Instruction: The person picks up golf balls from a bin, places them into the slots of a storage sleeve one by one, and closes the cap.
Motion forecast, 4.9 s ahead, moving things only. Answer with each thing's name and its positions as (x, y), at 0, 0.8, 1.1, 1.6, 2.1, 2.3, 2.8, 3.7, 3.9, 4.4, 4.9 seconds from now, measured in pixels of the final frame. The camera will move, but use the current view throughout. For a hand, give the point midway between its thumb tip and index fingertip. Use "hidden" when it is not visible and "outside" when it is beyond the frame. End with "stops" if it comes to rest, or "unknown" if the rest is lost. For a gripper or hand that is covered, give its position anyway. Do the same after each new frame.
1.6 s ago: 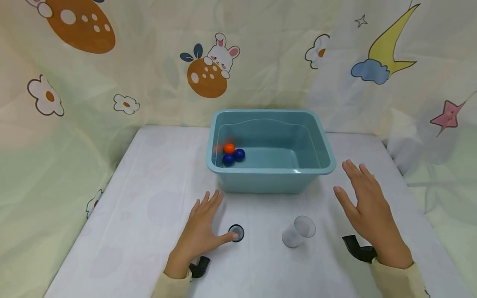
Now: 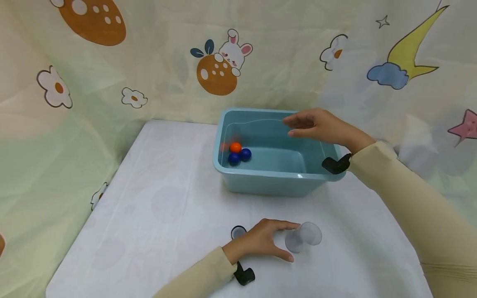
clear plastic tube: (303, 237) (304, 238) (304, 242) (285, 234) (254, 222) (243, 218) (224, 212) stops
blue golf ball: (245, 155) (245, 155) (245, 155) (245, 155) (245, 155) (245, 155) (244, 156) (248, 151) (249, 146) (256, 138) (253, 156)
left hand: (299, 245) (302, 244) (301, 246) (284, 238) (254, 225) (241, 223) (221, 219) stops
right hand: (289, 129) (269, 141) (265, 143) (257, 142) (251, 145) (249, 147) (247, 153) (249, 152) (250, 146) (257, 139) (255, 158)

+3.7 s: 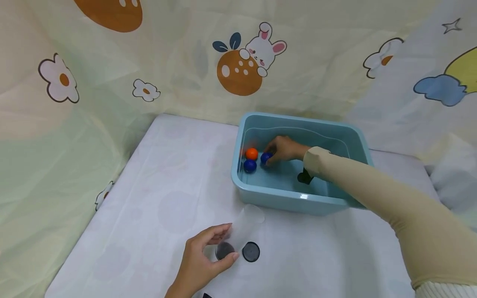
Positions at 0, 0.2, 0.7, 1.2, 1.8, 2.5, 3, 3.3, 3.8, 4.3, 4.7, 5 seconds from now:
clear plastic tube: (239, 233) (239, 232) (242, 233) (244, 233) (249, 231) (250, 230) (249, 230) (248, 230) (248, 230) stops
blue golf ball: (267, 158) (270, 154) (283, 150) (283, 175) (275, 205) (253, 229) (237, 251) (236, 251) (236, 250) (235, 249) stops
right hand: (268, 159) (271, 154) (283, 151) (285, 177) (276, 207) (275, 208) (275, 202) (276, 190) (275, 173) (279, 149) (274, 141) (269, 144)

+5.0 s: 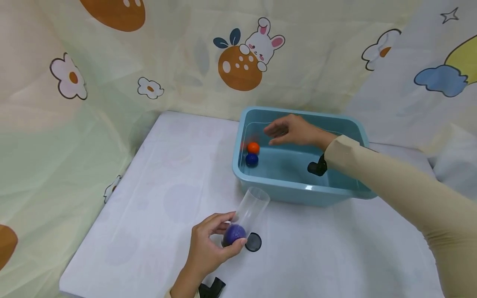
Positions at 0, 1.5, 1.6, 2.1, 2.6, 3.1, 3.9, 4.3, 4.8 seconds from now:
blue golf ball: (252, 160) (252, 160) (250, 160) (249, 165) (251, 162) (256, 152) (266, 141) (270, 139) (278, 156)
right hand: (270, 138) (256, 157) (256, 158) (251, 165) (254, 161) (258, 152) (267, 140) (272, 137) (279, 154)

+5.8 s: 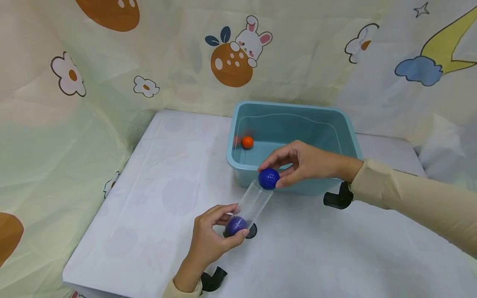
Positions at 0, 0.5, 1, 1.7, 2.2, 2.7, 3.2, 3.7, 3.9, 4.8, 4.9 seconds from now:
blue golf ball: (269, 179) (269, 181) (255, 202) (248, 212) (247, 212) (245, 211) stops
right hand: (270, 179) (270, 181) (273, 180) (275, 141) (277, 119) (268, 122) (261, 129) (255, 133) (254, 135) (249, 141) (249, 141)

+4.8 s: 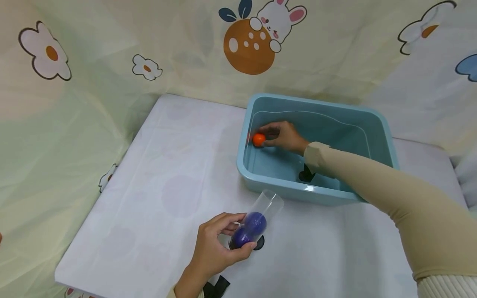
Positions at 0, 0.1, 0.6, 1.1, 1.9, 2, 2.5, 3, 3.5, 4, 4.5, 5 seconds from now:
clear plastic tube: (257, 220) (257, 220) (255, 221) (254, 220) (253, 221) (254, 221) (258, 225) (258, 228) (262, 229) (266, 230) (270, 231) (272, 230)
blue golf ball: (241, 238) (242, 238) (240, 239) (239, 239) (238, 241) (239, 241) (242, 245) (242, 247) (245, 249) (250, 251) (255, 250) (257, 250)
blue golf ball: (256, 223) (256, 224) (254, 224) (253, 224) (252, 224) (253, 225) (256, 229) (257, 231) (261, 233) (265, 233) (269, 234) (271, 234)
orange golf ball: (259, 140) (259, 140) (258, 143) (259, 143) (264, 138) (266, 137) (272, 133) (281, 127) (291, 133) (304, 154) (305, 184) (304, 205)
left hand: (253, 232) (254, 232) (252, 232) (250, 232) (249, 233) (250, 233) (253, 237) (253, 240) (257, 242) (261, 243) (265, 243) (267, 242)
right hand: (263, 138) (262, 139) (259, 143) (261, 142) (265, 137) (268, 135) (273, 131) (282, 124) (293, 128) (305, 152) (306, 183) (304, 202)

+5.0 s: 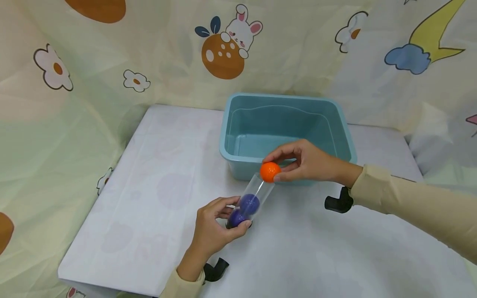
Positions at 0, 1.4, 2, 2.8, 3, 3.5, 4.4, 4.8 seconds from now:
clear plastic tube: (250, 201) (244, 200) (231, 200) (229, 202) (233, 202) (252, 203) (279, 209) (282, 212)
black round cap: (245, 223) (245, 223) (245, 223) (244, 219) (247, 219) (271, 215) (310, 210) (315, 205)
blue golf ball: (238, 219) (237, 217) (229, 215) (228, 215) (231, 215) hidden hidden hidden
blue golf ball: (250, 204) (244, 203) (231, 205) (229, 206) (233, 207) (252, 206) hidden hidden
orange golf ball: (270, 172) (250, 185) (232, 190) (229, 193) (234, 193) (252, 195) (282, 204) (286, 208)
left hand: (247, 212) (242, 210) (230, 208) (231, 207) (236, 208) (256, 207) (283, 215) (285, 219)
right hand: (272, 172) (278, 189) (253, 215) (244, 222) (247, 221) (272, 218) (312, 212) (317, 209)

